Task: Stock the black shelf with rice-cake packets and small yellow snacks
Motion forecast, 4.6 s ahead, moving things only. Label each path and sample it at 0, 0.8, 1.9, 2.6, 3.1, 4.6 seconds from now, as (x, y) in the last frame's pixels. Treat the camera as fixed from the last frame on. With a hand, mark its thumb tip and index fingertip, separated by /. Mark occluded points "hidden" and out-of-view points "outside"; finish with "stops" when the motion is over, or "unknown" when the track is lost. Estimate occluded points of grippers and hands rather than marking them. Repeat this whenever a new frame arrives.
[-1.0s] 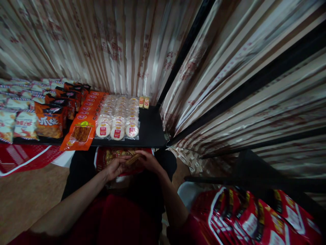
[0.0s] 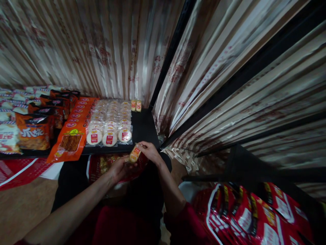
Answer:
small yellow snack packet: (135, 154) (141, 136) (146, 123) (148, 114) (147, 110) (145, 107)
left hand: (133, 160)/(136, 155) (140, 138)/(140, 136) (146, 123)/(147, 123) (145, 118)/(147, 119) (147, 113)/(150, 113) (145, 112)/(149, 111)
right hand: (137, 146)/(136, 147) (148, 135)/(148, 138) (146, 130)/(147, 125) (148, 119)/(149, 116) (148, 114)/(149, 111) (145, 113)/(146, 107)

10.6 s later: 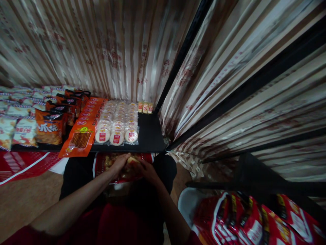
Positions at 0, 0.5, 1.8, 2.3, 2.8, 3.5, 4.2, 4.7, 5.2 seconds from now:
small yellow snack packet: (132, 161) (138, 160) (152, 135) (154, 123) (156, 114) (158, 112) (157, 110) (157, 109) (156, 108)
left hand: (132, 154)/(132, 159) (138, 155)/(136, 159) (152, 141)/(149, 140) (152, 129)/(154, 128) (155, 119)/(156, 119) (151, 115)/(155, 111) (150, 113)/(155, 110) stops
right hand: (138, 164)/(135, 160) (143, 161)/(141, 158) (152, 138)/(155, 134) (154, 128)/(156, 124) (155, 119)/(157, 115) (156, 115)/(160, 113) (157, 114)/(160, 111) (156, 113)/(158, 110) (156, 113)/(157, 109)

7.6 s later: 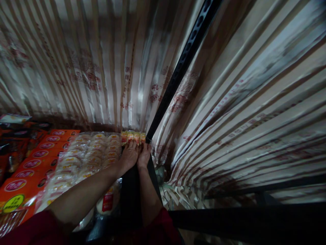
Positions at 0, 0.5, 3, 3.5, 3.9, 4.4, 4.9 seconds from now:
left hand: (136, 150)/(137, 145) (137, 152)/(140, 147) outside outside/(102, 243) outside outside outside
right hand: (141, 146)/(141, 142) (141, 147)/(140, 143) outside unknown

